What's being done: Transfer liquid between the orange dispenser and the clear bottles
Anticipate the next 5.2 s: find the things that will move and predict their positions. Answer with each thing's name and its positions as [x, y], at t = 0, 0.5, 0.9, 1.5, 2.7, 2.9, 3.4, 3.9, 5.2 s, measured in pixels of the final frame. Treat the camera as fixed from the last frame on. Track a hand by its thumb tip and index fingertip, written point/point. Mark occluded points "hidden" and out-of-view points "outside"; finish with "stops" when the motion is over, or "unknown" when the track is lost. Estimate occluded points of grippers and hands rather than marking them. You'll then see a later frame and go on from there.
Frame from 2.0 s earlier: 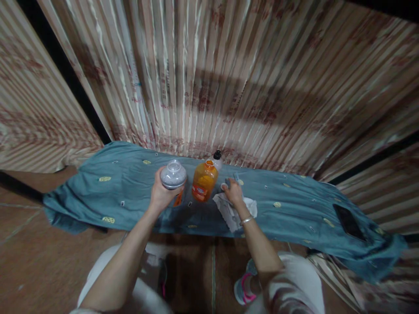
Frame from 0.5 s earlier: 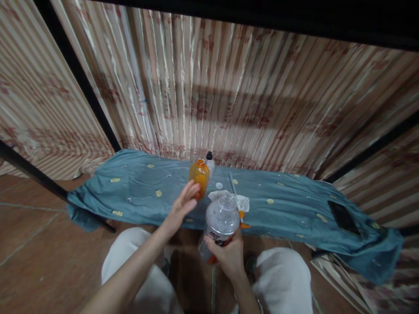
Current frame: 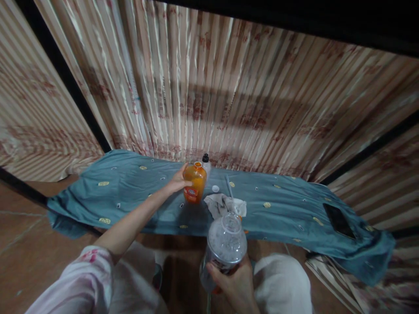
large clear bottle with orange label: [224, 251] [229, 253] [239, 262] [248, 266] [258, 269] [259, 270] [259, 270] [258, 270] [246, 211]
orange dispenser bottle: [194, 181] [195, 203] [198, 237] [204, 250] [208, 256] [209, 257] [209, 257] [210, 257] [208, 208]
left hand: [194, 183]/[193, 165] [198, 213]/[195, 193] [198, 251]/[195, 222] [200, 264]/[202, 235] [204, 270]/[206, 243] [204, 271]/[207, 243] [205, 271]/[207, 243] [207, 274]/[207, 244] [207, 220]/[206, 199]
right hand: [209, 262]/[223, 239] [214, 265]/[227, 240] [231, 281]/[242, 243] [247, 291]/[251, 244] [269, 290]/[260, 242] [270, 290]/[262, 243] [270, 289]/[262, 242] [270, 290]/[261, 243] [252, 228]/[250, 196]

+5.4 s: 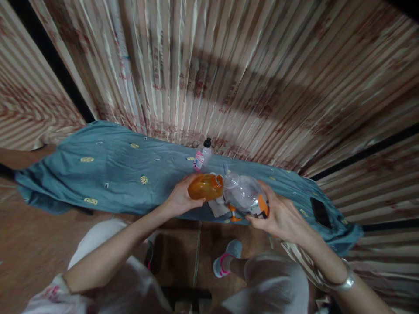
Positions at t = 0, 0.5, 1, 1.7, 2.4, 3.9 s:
large clear bottle with orange label: [247, 195] [253, 187] [250, 185] [260, 180] [270, 187] [269, 188]
orange dispenser bottle: [206, 187] [210, 179] [208, 179] [218, 174] [229, 180] [229, 181]
left hand: [205, 198]/[205, 177] [209, 190]/[208, 170] [207, 190]/[207, 171] [221, 184]/[217, 166] [231, 191]/[227, 172] [230, 191]/[227, 173]
right hand: [250, 212]/[252, 181] [254, 203]/[257, 173] [251, 200]/[255, 172] [261, 195]/[265, 167] [271, 201]/[275, 173] [271, 202]/[275, 175]

